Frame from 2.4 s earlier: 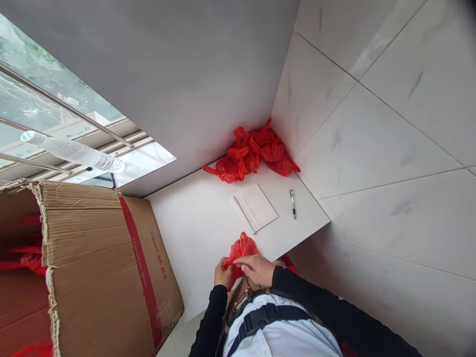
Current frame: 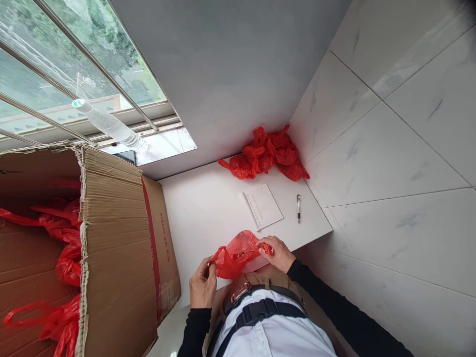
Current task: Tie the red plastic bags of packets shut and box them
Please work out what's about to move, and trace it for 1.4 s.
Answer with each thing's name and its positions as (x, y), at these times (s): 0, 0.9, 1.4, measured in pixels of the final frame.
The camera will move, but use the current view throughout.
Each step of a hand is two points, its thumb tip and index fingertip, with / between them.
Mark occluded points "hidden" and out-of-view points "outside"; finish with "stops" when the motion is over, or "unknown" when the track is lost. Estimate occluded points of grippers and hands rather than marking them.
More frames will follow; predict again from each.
left hand: (215, 260)/(215, 261) (226, 269)/(220, 276) (217, 266)/(216, 257)
right hand: (261, 249)/(258, 248) (261, 234)/(256, 233) (263, 233)/(256, 233)

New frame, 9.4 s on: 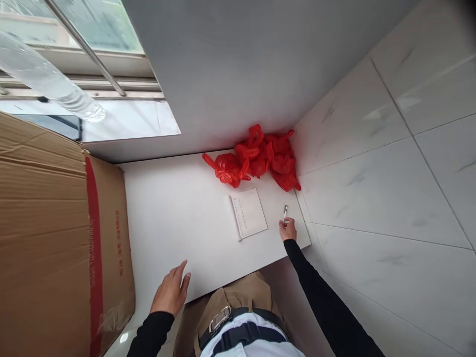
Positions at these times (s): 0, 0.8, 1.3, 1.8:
black and clear pen: (285, 215) (287, 216) (289, 216) (297, 221)
left hand: (188, 273)/(189, 263) (213, 254)/(207, 246) (214, 255)/(208, 248) (211, 259)/(206, 251)
right hand: (279, 220)/(282, 218) (282, 225)/(283, 226) (283, 226)/(284, 226) (264, 210)/(265, 209)

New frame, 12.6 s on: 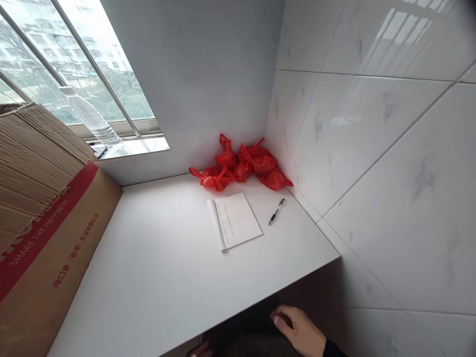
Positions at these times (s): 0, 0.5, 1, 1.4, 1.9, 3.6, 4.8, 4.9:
red plastic bag of packets: (214, 178) (214, 178) (198, 190) (204, 284) (226, 285) (209, 259) (215, 265) (212, 265)
right hand: (276, 321)/(270, 321) (251, 247)/(246, 260) (248, 246)/(243, 256) (234, 275)/(228, 257) (239, 270)/(232, 271) (265, 239)/(264, 239) (237, 264)/(234, 267) (240, 253)/(237, 257)

